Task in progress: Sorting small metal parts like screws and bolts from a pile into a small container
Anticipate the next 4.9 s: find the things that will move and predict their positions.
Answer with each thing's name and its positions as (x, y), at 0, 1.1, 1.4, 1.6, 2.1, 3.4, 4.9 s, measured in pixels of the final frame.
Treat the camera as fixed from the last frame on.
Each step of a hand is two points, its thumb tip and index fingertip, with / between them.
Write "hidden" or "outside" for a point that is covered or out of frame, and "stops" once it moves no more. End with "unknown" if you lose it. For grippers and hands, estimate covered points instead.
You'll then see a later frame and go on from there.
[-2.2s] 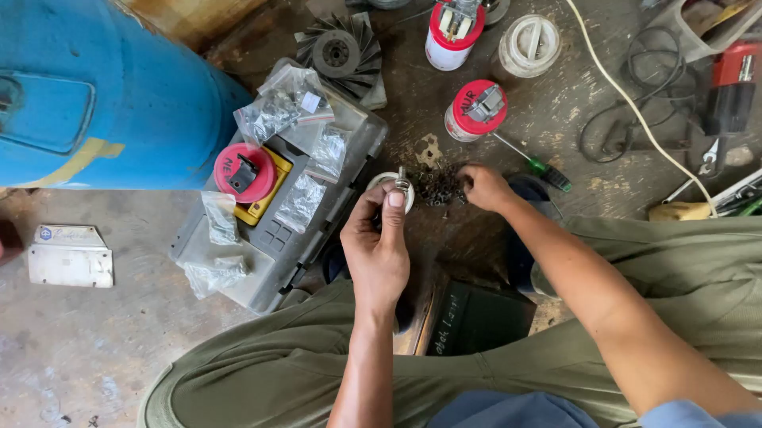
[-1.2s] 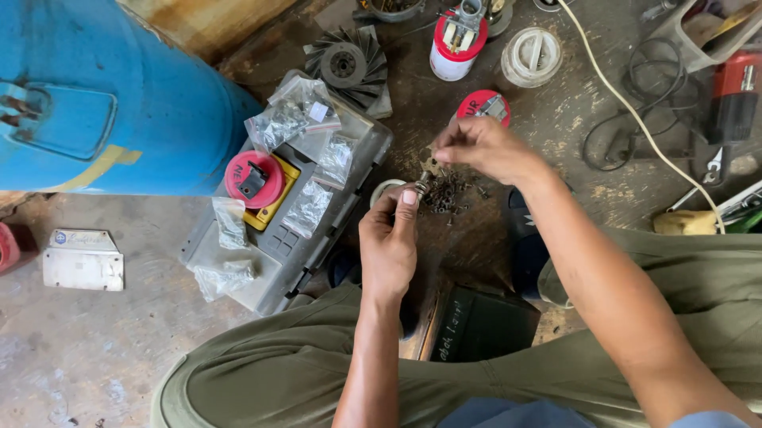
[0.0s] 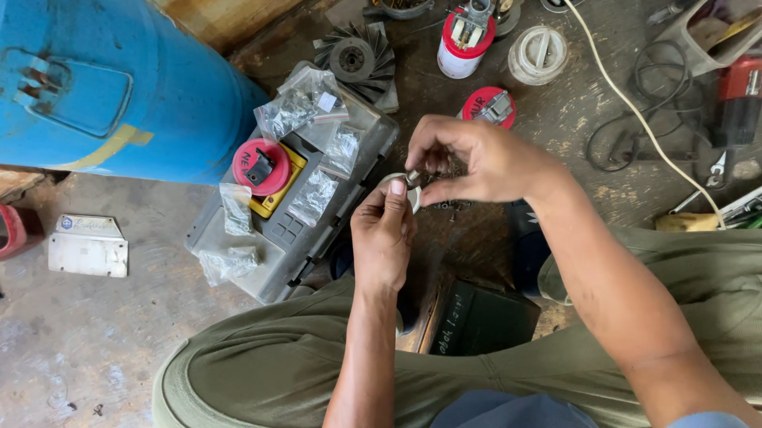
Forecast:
small metal bolt: (411, 180) (384, 177) (380, 176) (380, 177) (384, 177) (409, 181) (406, 180)
left hand: (396, 182)/(414, 193) (371, 183)/(390, 177) (366, 184)/(384, 179) (367, 185)/(383, 180) (373, 184)/(389, 180) (397, 187)/(410, 184) (396, 184)/(411, 180)
right hand: (419, 200)/(412, 174) (452, 191)/(451, 181) (445, 189)/(447, 180) (449, 187)/(448, 184) (444, 191)/(447, 171) (417, 179)/(409, 171) (432, 162)/(423, 158)

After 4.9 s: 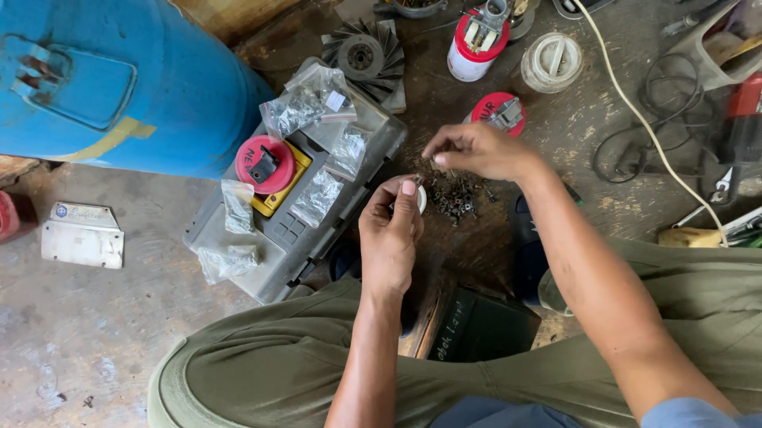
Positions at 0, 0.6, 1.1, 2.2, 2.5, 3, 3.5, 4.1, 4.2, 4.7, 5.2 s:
small metal bolt: (417, 181) (409, 180) (402, 182) (396, 183) (397, 183) (396, 183) (397, 182) (410, 179) (425, 175) (432, 181) (439, 186)
left hand: (408, 184)/(423, 181) (402, 184)/(413, 181) (395, 186)/(405, 182) (385, 187)/(397, 183) (386, 188)/(397, 184) (389, 188)/(398, 184) (392, 188)/(400, 186) (403, 183)/(411, 184) (417, 180)/(428, 181) (426, 184)/(438, 187) (431, 190)/(445, 197)
right hand: (442, 162)/(433, 158) (442, 209)/(449, 180) (464, 186)/(462, 179) (482, 184)/(482, 173) (476, 189)/(469, 173) (466, 177)/(467, 170) (461, 177)/(465, 171) (452, 173)/(459, 167) (451, 167)/(453, 158) (440, 186)/(434, 172) (451, 203)/(434, 186)

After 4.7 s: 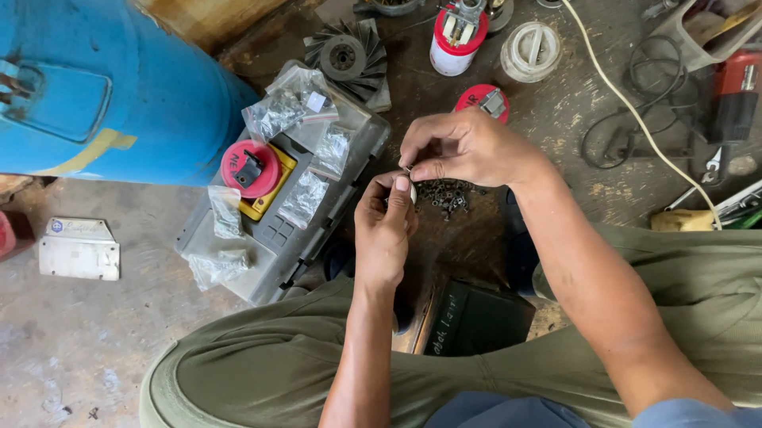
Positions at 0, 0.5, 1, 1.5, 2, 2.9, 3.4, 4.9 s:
small metal bolt: (406, 175) (413, 180) (400, 177) (397, 176) (401, 177) (406, 183) (389, 177) (390, 188)
small metal nut: hidden hidden hidden hidden (406, 152) (409, 180) hidden hidden
left hand: (400, 178)/(413, 181) (405, 183)/(420, 190) (393, 181)/(407, 178) (389, 181)/(406, 178) (394, 181)/(412, 180) (399, 188)/(418, 188) (382, 183)/(403, 183) (388, 194)/(401, 191)
right hand: (414, 179)/(407, 165) (427, 196)/(408, 179) (461, 180)/(461, 174) (457, 179)/(459, 175) (413, 161)/(413, 151) (418, 192)/(407, 182) (423, 169)/(413, 156) (460, 178)/(461, 169)

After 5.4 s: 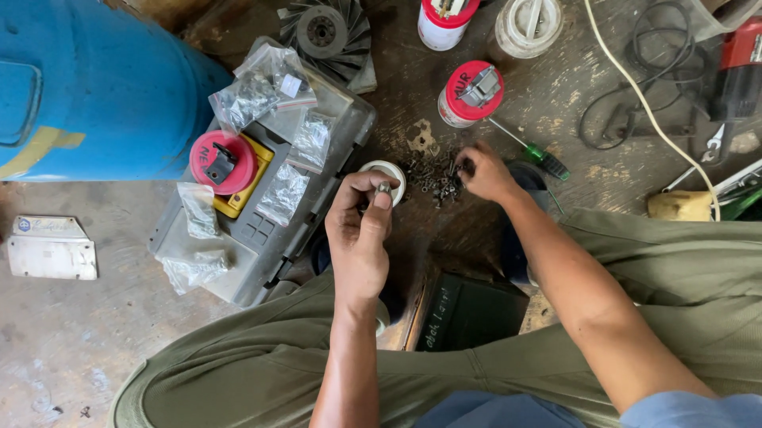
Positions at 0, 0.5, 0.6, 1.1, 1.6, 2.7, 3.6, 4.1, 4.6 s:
small metal bolt: (385, 188) (389, 188) (387, 191) (386, 190) (385, 191) (384, 191) (367, 187) (339, 190) (315, 198)
left hand: (380, 194)/(396, 188) (385, 194)/(399, 190) (383, 195)/(397, 191) (382, 195)/(398, 189) (383, 197)/(396, 187) (383, 199)/(395, 191) (365, 193)/(378, 183) (338, 199)/(351, 186) (314, 205)/(327, 192)
right hand: (460, 175)/(460, 162) (456, 177)/(461, 152) (460, 175)/(463, 155) (475, 163)/(472, 152) (460, 169)/(466, 146) (420, 207)/(418, 186) (405, 215)/(412, 209) (425, 176)/(426, 167) (411, 155)/(414, 150)

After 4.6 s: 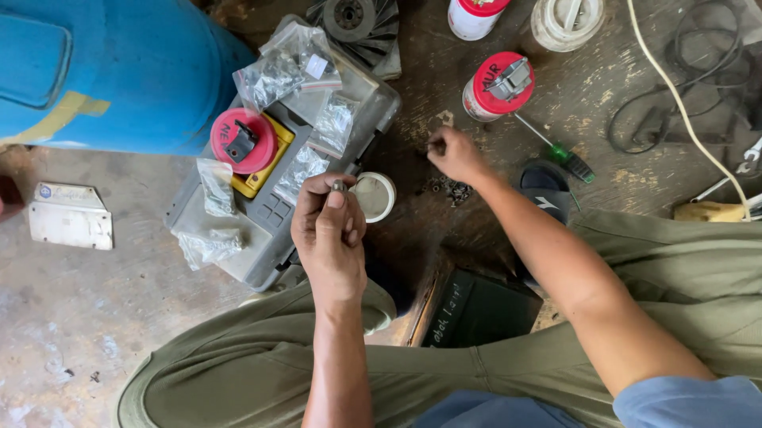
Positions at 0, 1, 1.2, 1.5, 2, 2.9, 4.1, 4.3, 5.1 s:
small metal bolt: (338, 187) (344, 186) (345, 186) (345, 186) (349, 187) (353, 187) stops
left hand: (337, 194)/(350, 181) (342, 194)/(357, 178) (343, 194)/(357, 178) (345, 195)/(358, 181) (348, 196)/(361, 183) (352, 195)/(365, 182) stops
right hand: (429, 150)/(432, 145) (481, 148)/(480, 141) (483, 148)/(480, 143) (487, 145)/(481, 142) (493, 144)/(494, 139) (490, 155)/(480, 146) (455, 192)/(465, 157) (458, 183)/(470, 158) (458, 169)/(480, 141)

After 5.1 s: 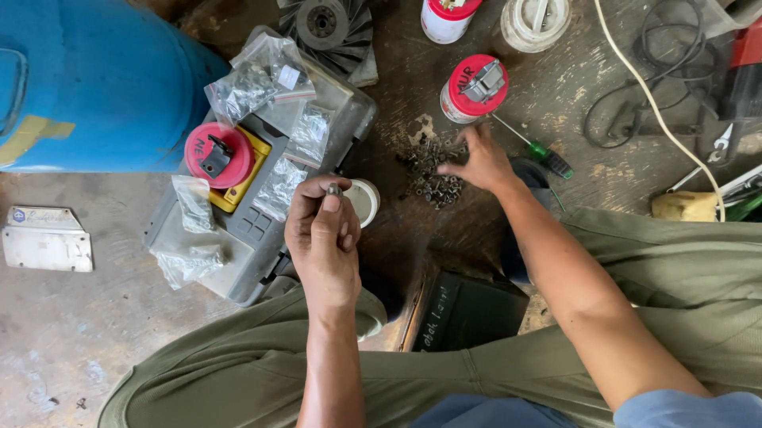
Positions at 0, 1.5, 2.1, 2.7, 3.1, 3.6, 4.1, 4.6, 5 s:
small metal bolt: (333, 190) (337, 188) (339, 188) (346, 189) stops
left hand: (333, 198)/(345, 184) (336, 197)/(347, 182) (338, 197)/(349, 182) (345, 198)/(355, 185) (351, 198)/(365, 188) (343, 196)/(360, 190) stops
right hand: (441, 170)/(461, 142) (463, 183)/(466, 178) (450, 187)/(464, 187) (458, 173)/(468, 176) (440, 174)/(449, 172) (449, 164)/(447, 154) (447, 168)/(442, 162) (449, 169)/(445, 166) (453, 175)/(445, 173)

